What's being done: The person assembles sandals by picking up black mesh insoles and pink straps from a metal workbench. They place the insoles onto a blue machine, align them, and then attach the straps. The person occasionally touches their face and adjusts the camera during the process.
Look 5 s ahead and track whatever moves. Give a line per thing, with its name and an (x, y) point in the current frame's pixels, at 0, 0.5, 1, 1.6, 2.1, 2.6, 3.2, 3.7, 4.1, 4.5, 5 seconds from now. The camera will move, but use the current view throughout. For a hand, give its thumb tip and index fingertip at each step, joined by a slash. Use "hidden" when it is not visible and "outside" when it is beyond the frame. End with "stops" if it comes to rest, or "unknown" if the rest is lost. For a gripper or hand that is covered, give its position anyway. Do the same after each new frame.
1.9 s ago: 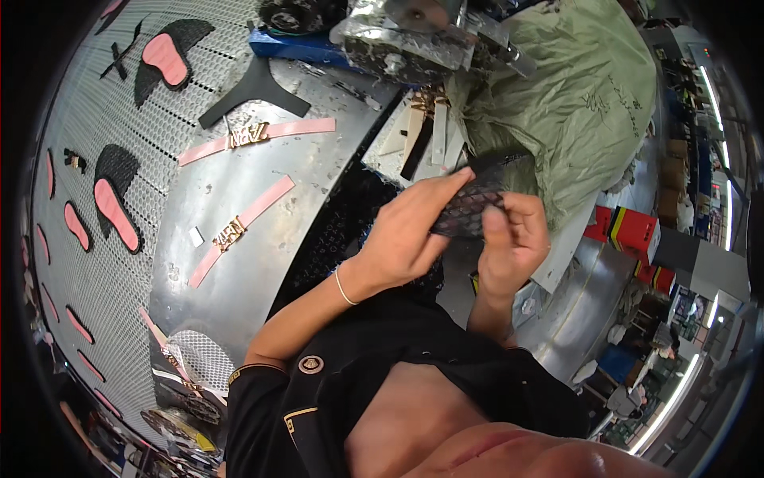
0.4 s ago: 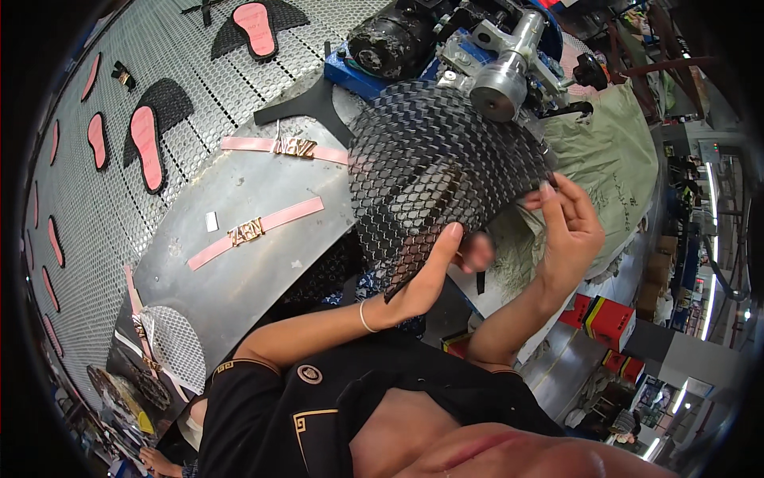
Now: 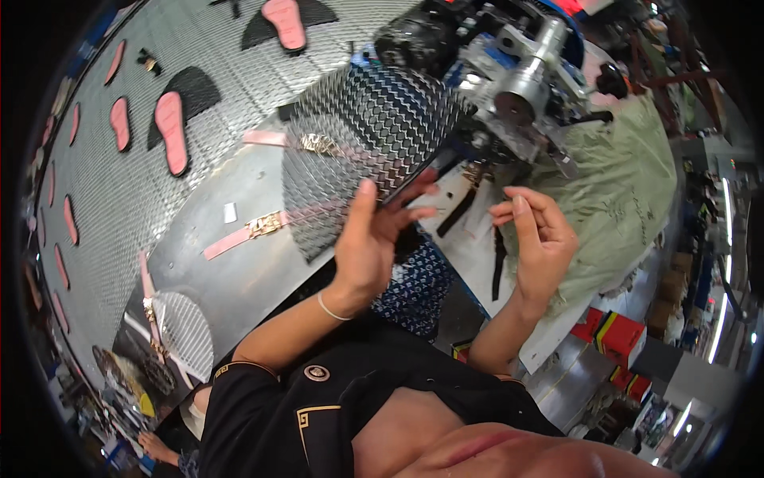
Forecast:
black mesh sandal upper: (368, 149) hidden (100, 193) (126, 146) stops
black mesh sandal upper: hidden hidden hidden hidden hidden hidden hidden hidden (517, 251) (430, 264) (443, 265)
pink insole with black rim: (121, 123) (121, 123) (121, 123) (80, 134) (131, 167) stops
green woven sack: (609, 191) (609, 191) (609, 191) (609, 191) (609, 191) (572, 234) (572, 238) (565, 223) (573, 209) stops
right hand: (518, 199)/(510, 189) (461, 209)/(452, 204) (468, 226)/(461, 221) (503, 253)/(509, 241) (519, 254)/(522, 247) (492, 268)/(502, 257) (590, 249)/(615, 236) (542, 260)/(547, 258) (535, 283)/(525, 269) (474, 330)/(456, 288) (489, 292)/(486, 274)

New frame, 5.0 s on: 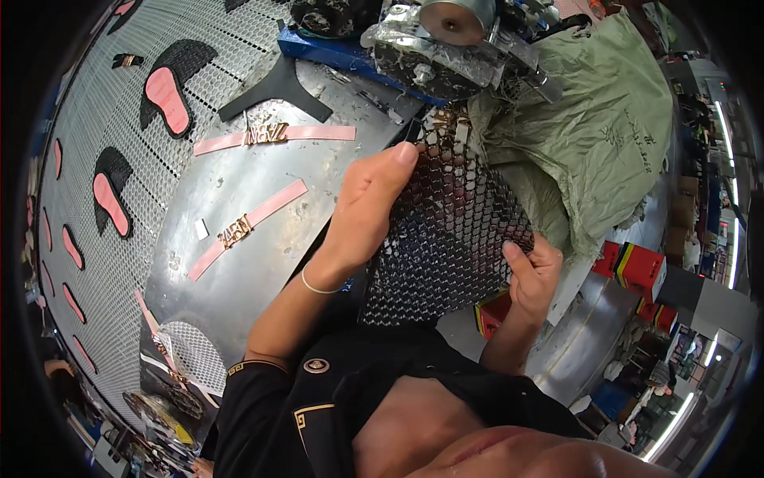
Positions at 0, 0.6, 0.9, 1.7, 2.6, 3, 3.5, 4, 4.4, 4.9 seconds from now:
black mesh sandal upper: (444, 227) (442, 246) (438, 257) (480, 236) (457, 185) (356, 163) (350, 159) (76, 314) (118, 246) (122, 228)
short black trim strip: hidden hidden hidden (292, 157) (279, 179) stops
left hand: (420, 155)/(446, 162) (371, 134)/(451, 153) (439, 212)/(464, 187) (297, 168)/(281, 125) (379, 120)/(425, 153) (313, 196)/(334, 194) (358, 198)/(422, 213) (104, 285)/(95, 286) (132, 255)/(117, 241) (112, 245)/(103, 243)
right hand: (506, 249)/(499, 228) (510, 256)/(496, 241) (501, 254)/(485, 241) (532, 251)/(522, 230) (533, 208)/(521, 177) (449, 145)/(448, 127) (501, 164)/(497, 144) (398, 197)/(390, 192) (411, 194)/(402, 190) (431, 202)/(422, 197)

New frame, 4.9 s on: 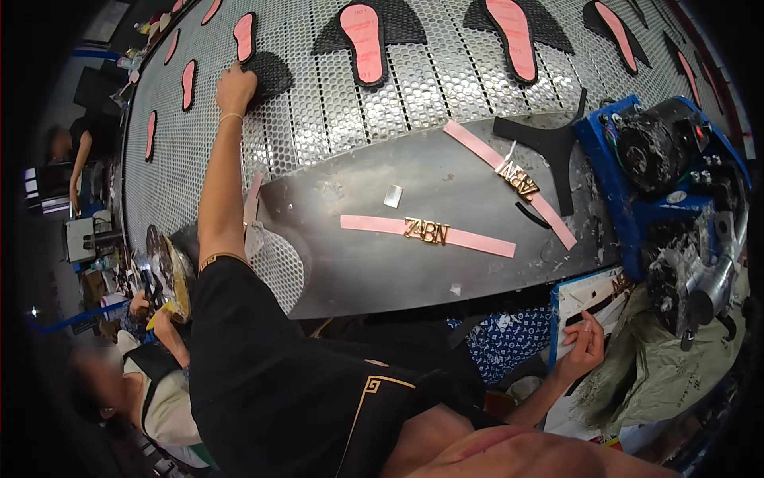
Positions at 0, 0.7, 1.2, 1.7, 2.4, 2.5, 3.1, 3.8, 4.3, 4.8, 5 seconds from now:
black mesh sandal upper: hidden hidden hidden hidden (628, 364) (619, 370) (603, 383) (570, 345) (592, 362) (618, 353) (604, 305)
black mesh sandal upper: hidden hidden hidden hidden hidden hidden (617, 380) (637, 393) (625, 361) stops
pink insole with black rim: (245, 36) (228, 9) (290, 101) (317, 101) stops
green woven sack: (663, 370) (663, 370) (663, 370) (655, 364) (669, 360) (678, 375) stops
left hand: (246, 72)/(236, 62) (235, 41)/(210, 54) (289, 121)/(264, 92) (481, 211)/(492, 167) (475, 208)/(485, 170) (473, 208)/(488, 173) (506, 282)/(536, 261) (560, 323)/(572, 315) (611, 336)/(594, 354) (643, 297)/(637, 327) (596, 274)/(594, 284)
right hand: (589, 323)/(585, 313) (588, 325)/(584, 313) (595, 337)/(591, 324) (619, 350)/(625, 346) (620, 367)/(625, 368) (610, 372)/(613, 382) (653, 420)/(638, 406) (658, 441)/(662, 426) (605, 392)/(620, 367) (633, 381)/(639, 366) (638, 344)/(642, 330)

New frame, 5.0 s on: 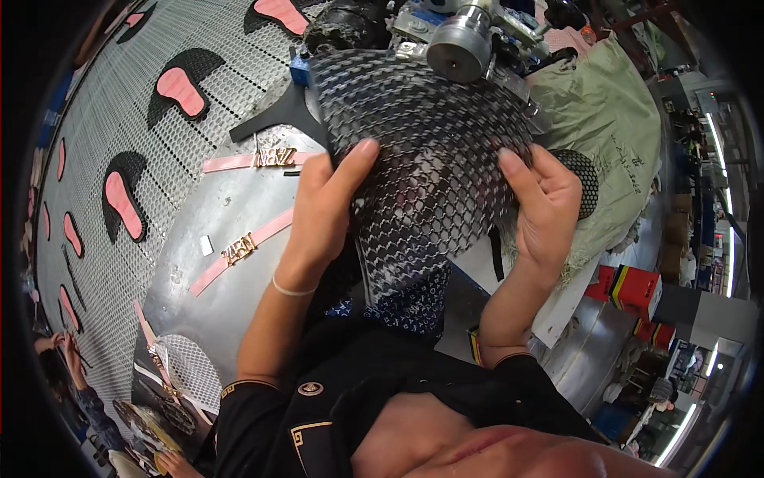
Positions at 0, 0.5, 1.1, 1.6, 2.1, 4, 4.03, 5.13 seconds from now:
black mesh sandal upper: (420, 161) (391, 176) (130, 235) (68, 293) (104, 257) (110, 240) stops
black mesh sandal upper: (573, 182) (573, 182) (573, 182) (573, 182) (573, 182) (530, 187) (532, 188) (475, 239)
left hand: (369, 143)/(396, 157) (428, 209)/(477, 237) (138, 248)/(141, 219) (83, 299)/(67, 296) (93, 258)/(87, 263) (302, 249)/(301, 215) (316, 251)/(319, 218) (429, 215)/(430, 203)
right hand: (505, 158)/(498, 146) (563, 172)/(550, 157) (461, 187)/(448, 179) (428, 190)/(417, 186) (419, 201)/(409, 196) (532, 222)/(543, 190) (537, 221)/(545, 192) (509, 274)/(509, 242)

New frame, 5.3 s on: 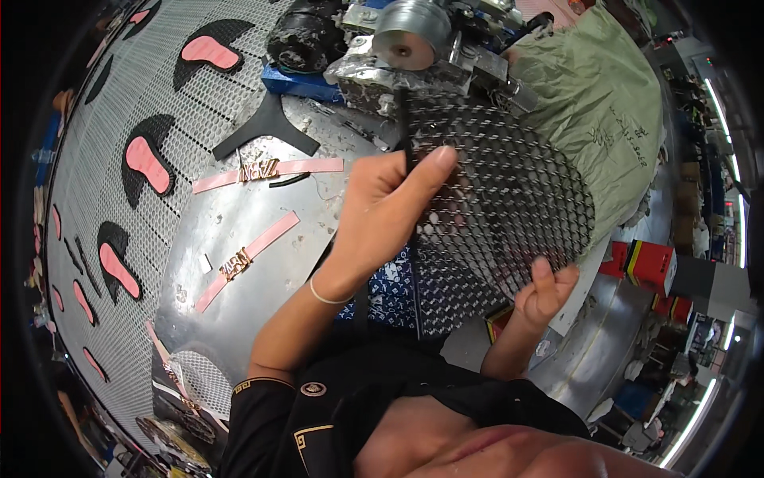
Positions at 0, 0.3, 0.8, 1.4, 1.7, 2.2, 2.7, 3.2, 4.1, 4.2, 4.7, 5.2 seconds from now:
black mesh sandal upper: (492, 209) (500, 197) (362, 167) (354, 178) (217, 203) (78, 400) (115, 328) (118, 318) stops
pink insole with black rim: (84, 301) (84, 301) (84, 301) (84, 301) (84, 301) (84, 301) (84, 301) (86, 294) (106, 345) (121, 341) stops
left hand: (448, 152)/(461, 185) (425, 113)/(465, 166) (308, 214)/(335, 232) (354, 203)/(424, 217) (227, 231)/(261, 207) unknown
right hand: (537, 261)/(537, 239) (538, 282)/(547, 247) (436, 172)/(423, 172) (488, 201)/(469, 193) (371, 232)/(361, 231) (291, 257)/(286, 257) (259, 262)/(253, 234) (261, 266)/(262, 235) (259, 270)/(250, 245) (258, 274)/(246, 249) (289, 331)/(266, 302) (361, 367)/(324, 344)

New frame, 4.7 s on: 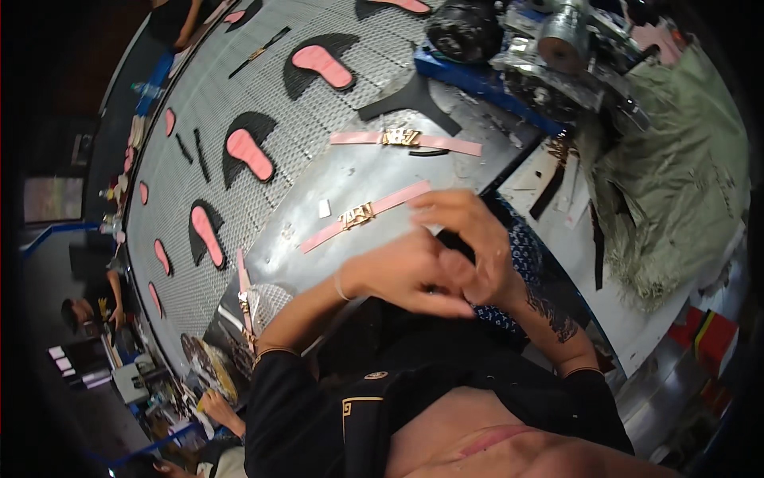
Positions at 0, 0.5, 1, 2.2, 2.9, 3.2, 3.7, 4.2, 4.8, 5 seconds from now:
left hand: (453, 311)/(441, 294) (544, 336)/(569, 281) (423, 121)/(443, 142) (456, 163)/(446, 136) (427, 175)/(413, 148) (423, 185)/(409, 154) (404, 185)/(392, 164) (384, 186)/(375, 177) (361, 181)/(351, 172) (369, 188)/(357, 171)
right hand: (440, 258)/(425, 221) (548, 286)/(503, 262) (510, 152)/(483, 134) (502, 123)/(478, 162) (459, 164)/(447, 170) (433, 182)/(436, 171) (411, 184)/(409, 168) (396, 189)/(398, 174) (386, 199)/(390, 189) (387, 201)/(390, 188)

